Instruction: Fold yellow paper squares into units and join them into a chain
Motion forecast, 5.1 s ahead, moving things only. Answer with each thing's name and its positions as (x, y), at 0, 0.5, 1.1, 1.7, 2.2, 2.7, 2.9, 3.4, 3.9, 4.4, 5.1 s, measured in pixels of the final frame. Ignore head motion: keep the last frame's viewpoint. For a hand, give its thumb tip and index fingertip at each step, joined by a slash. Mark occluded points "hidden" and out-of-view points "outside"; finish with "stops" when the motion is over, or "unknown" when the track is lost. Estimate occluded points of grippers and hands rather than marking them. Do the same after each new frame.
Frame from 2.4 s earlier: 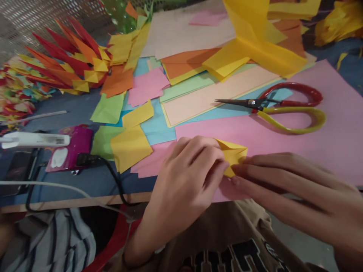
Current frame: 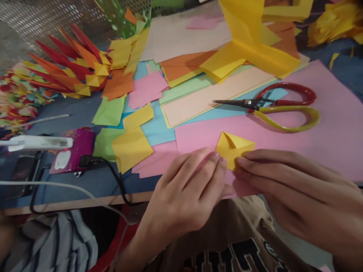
folded yellow paper unit: (233, 149) (225, 157) (229, 177) (229, 176) (228, 173) (223, 160) (224, 162) (231, 164) (229, 169) (230, 168) (230, 167)
left hand: (218, 181)/(223, 164) (225, 167)/(234, 156) (229, 159)/(231, 158) (227, 151)/(229, 152) (222, 151)/(220, 142) (211, 164)/(217, 155) (215, 162)/(221, 160) (225, 158)/(224, 158) (217, 156)/(226, 155) (221, 146)/(222, 153) (221, 143)/(222, 156)
right hand: (261, 182)/(241, 177) (256, 200)/(229, 196) (254, 182)/(237, 171) (246, 179)/(238, 166) (252, 169)/(243, 158) (230, 187)/(230, 181) (232, 191)/(227, 184) (250, 177)/(234, 167) (250, 178)/(238, 165) (251, 176)/(236, 164) (245, 168)/(238, 151)

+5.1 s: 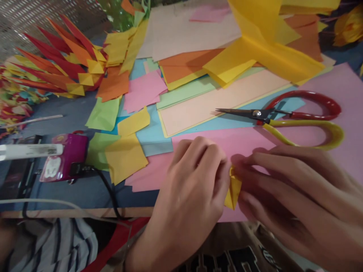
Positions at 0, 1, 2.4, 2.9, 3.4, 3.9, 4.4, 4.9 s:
folded yellow paper unit: (233, 188) (217, 186) (216, 181) (217, 179) (214, 185) (212, 178) (211, 189) (212, 205)
left hand: (224, 161)/(224, 175) (209, 167)/(219, 167) (214, 159)/(217, 162) (210, 156)/(215, 164) (199, 164)/(219, 163) (196, 173)/(212, 165) (202, 189)/(206, 178) (211, 195)/(216, 193)
right hand: (250, 188)/(243, 171) (227, 220)/(226, 206) (240, 186)/(224, 170) (237, 190)/(227, 174) (233, 183)/(225, 172) (235, 182)/(226, 175) (226, 203)/(229, 191) (227, 206)/(221, 203)

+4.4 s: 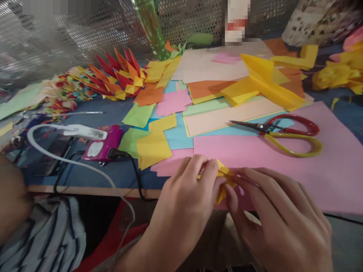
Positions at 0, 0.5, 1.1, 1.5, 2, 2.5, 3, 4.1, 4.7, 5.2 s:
folded yellow paper unit: (223, 178) (224, 192) (220, 171) (217, 187) (222, 186) (221, 186) (222, 185) (213, 177) (222, 188) (225, 192)
left hand: (216, 179)/(219, 170) (223, 183)/(227, 183) (214, 181)/(219, 181) (207, 179)/(220, 178) (221, 166)/(219, 173) (221, 166)/(216, 172) (219, 165)/(219, 169) (205, 169)/(206, 164) (214, 183)/(218, 181) (214, 197)/(217, 195)
right hand: (235, 190)/(239, 179) (236, 195)/(231, 190) (233, 196)/(226, 190) (234, 195)/(229, 189) (236, 194)/(231, 184) (233, 190)/(233, 177) (236, 189)/(233, 174) (227, 178)/(223, 164) (246, 183)/(232, 179) (255, 205)/(236, 193)

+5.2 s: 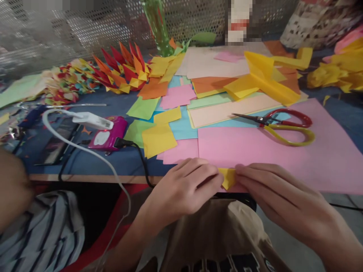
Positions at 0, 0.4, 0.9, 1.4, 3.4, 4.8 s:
folded yellow paper unit: (227, 178) (228, 175) (228, 177) (230, 176) outside hidden
left hand: (218, 180)/(220, 179) (217, 186)/(225, 179) (211, 183)/(223, 181) (220, 180)/(224, 180) unknown
right hand: (254, 189)/(237, 178) (259, 191)/(241, 184) (250, 192)/(237, 183) (253, 194)/(237, 187) outside (255, 184)/(230, 171)

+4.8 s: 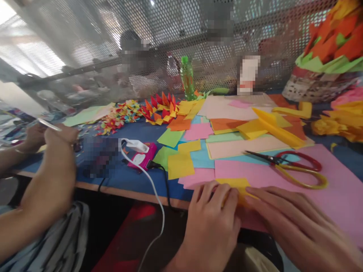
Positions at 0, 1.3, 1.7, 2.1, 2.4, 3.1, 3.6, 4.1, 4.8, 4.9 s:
yellow paper square: (235, 188) (244, 190) (243, 191) (239, 191) (251, 194) (239, 187) stops
left hand: (233, 204)/(236, 191) (231, 181)/(236, 185) (233, 190)/(238, 186) (221, 199)/(220, 197) (241, 201)/(244, 182) (236, 203)/(241, 205) (239, 205)/(238, 204) (234, 193)/(234, 197) (231, 190)/(233, 195) (230, 190)/(232, 186)
right hand: (273, 223)/(246, 203) (268, 219)/(249, 201) (258, 214)/(249, 207) (257, 209)/(253, 195) (265, 211)/(258, 195) (271, 215)/(253, 201) (272, 226)/(251, 210) (272, 231)/(251, 212) (268, 221)/(252, 212) (268, 221)/(253, 213)

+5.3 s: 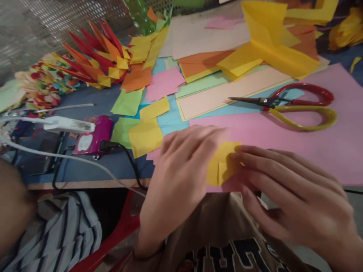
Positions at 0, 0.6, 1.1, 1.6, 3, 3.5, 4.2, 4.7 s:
yellow paper square: (222, 163) (235, 179) (239, 181) (238, 178) (237, 154) (238, 152) (235, 153) (237, 146)
left hand: (207, 153)/(230, 135) (227, 153)/(233, 154) (232, 165)/(237, 160) (218, 171)/(234, 160) (227, 162)/(226, 165) (229, 157)/(230, 162) (221, 168)/(231, 150) (224, 162)/(231, 157)
right hand: (243, 183)/(240, 175) (257, 170)/(245, 161) (255, 172)/(245, 150) (257, 175)/(243, 161) (257, 180)/(247, 168) (254, 185)/(239, 174) (253, 175)/(253, 172) (265, 171)/(244, 153)

